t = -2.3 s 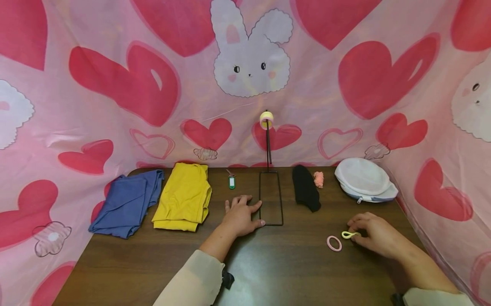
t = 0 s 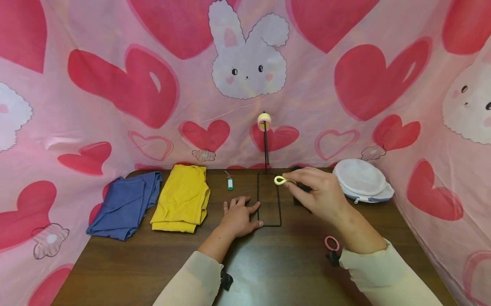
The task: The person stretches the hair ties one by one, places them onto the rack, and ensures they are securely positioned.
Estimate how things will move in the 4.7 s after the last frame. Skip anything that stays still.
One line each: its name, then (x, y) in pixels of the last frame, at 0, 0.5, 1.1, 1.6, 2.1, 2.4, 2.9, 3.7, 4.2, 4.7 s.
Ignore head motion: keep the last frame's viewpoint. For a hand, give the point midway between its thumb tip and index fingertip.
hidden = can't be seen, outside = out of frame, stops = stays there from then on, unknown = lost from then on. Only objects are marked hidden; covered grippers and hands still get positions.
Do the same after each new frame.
yellow hair tie: (281, 180) (272, 170) (271, 159) (268, 141) (266, 128) stops
right hand: (284, 183) (277, 172) (276, 162) (271, 146) (268, 132) (269, 129) (276, 148) (287, 188) (292, 214) (305, 228)

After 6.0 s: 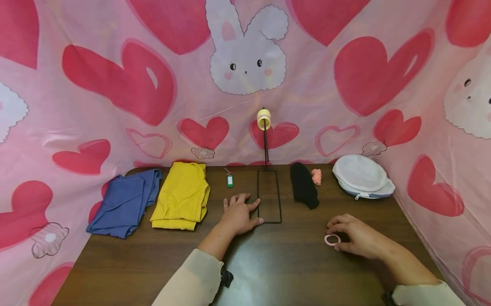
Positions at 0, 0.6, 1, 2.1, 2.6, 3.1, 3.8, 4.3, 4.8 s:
pink hair tie: (332, 240) (322, 235) (312, 231) (286, 204) (278, 187) (271, 167) (269, 155) (267, 138) (265, 124)
right hand: (333, 244) (322, 239) (312, 234) (287, 207) (281, 189) (275, 171) (273, 158) (272, 142) (269, 127)

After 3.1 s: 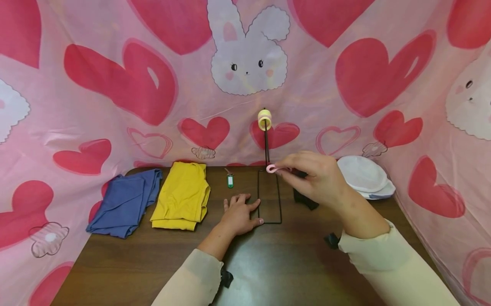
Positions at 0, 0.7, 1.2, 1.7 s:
pink hair tie: (272, 168) (270, 156) (268, 139) (266, 125)
right hand: (276, 172) (274, 158) (273, 142) (270, 128)

